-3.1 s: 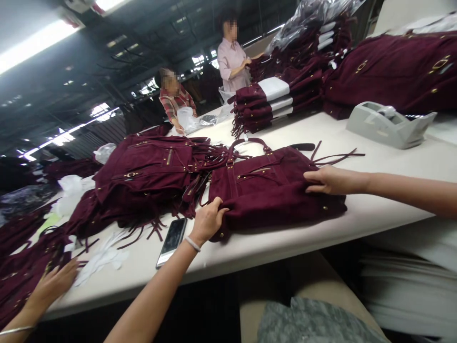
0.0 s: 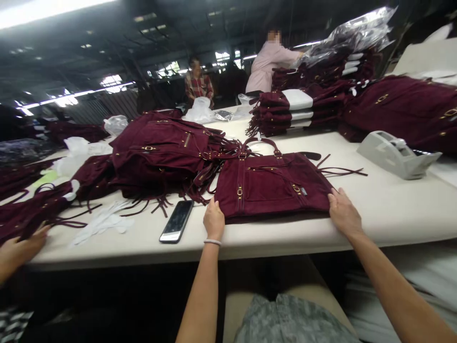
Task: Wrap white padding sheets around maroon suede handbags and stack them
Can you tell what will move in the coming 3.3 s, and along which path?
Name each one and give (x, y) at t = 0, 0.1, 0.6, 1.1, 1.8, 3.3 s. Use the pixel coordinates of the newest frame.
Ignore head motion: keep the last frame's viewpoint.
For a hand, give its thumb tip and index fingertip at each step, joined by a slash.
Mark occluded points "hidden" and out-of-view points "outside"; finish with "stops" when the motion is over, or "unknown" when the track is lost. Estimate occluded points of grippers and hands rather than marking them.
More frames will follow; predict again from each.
maroon suede handbag: (273, 186) (275, 188) (280, 197) stops
left hand: (218, 203)/(217, 199) (217, 203)/(216, 203) (224, 213)/(225, 217) (224, 206)/(221, 210) (224, 208)/(221, 200) (240, 196)/(242, 196)
right hand: (333, 195)/(332, 189) (332, 193)/(333, 189) (349, 196)/(348, 201) (344, 185)/(342, 193) (335, 191)/(335, 189) (320, 182)/(314, 183)

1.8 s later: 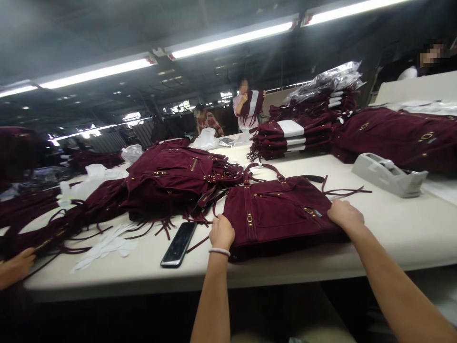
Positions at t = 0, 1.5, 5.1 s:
maroon suede handbag: (280, 215) (283, 218) (271, 210)
left hand: (225, 229)/(222, 221) (240, 216)/(243, 217) (243, 209)/(234, 201)
right hand: (332, 211)/(333, 209) (318, 202)/(312, 204) outside

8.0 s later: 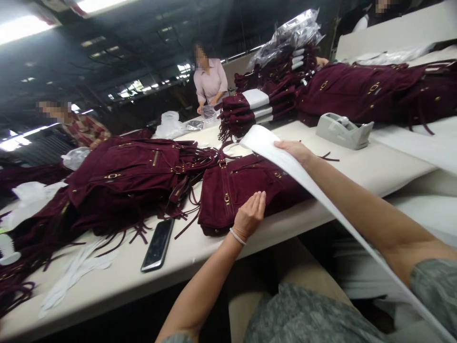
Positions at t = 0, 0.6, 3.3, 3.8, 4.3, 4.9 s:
white padding sheet: (336, 212) hidden (277, 191) (262, 192) (260, 196) (253, 205)
left hand: (260, 205)/(266, 193) (259, 201)/(265, 190) (252, 193)/(255, 182) (231, 176)/(239, 176) (250, 158)/(250, 154) (254, 165)/(254, 164)

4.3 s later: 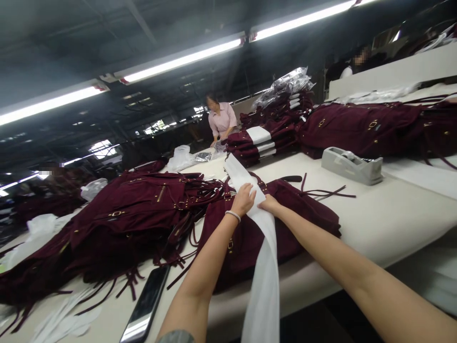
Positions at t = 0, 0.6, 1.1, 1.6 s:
white padding sheet: (267, 238) (259, 254) (287, 274) (277, 252)
left hand: (255, 194)/(255, 189) (260, 200)/(260, 198) (260, 204)/(260, 205) (275, 219)/(266, 211)

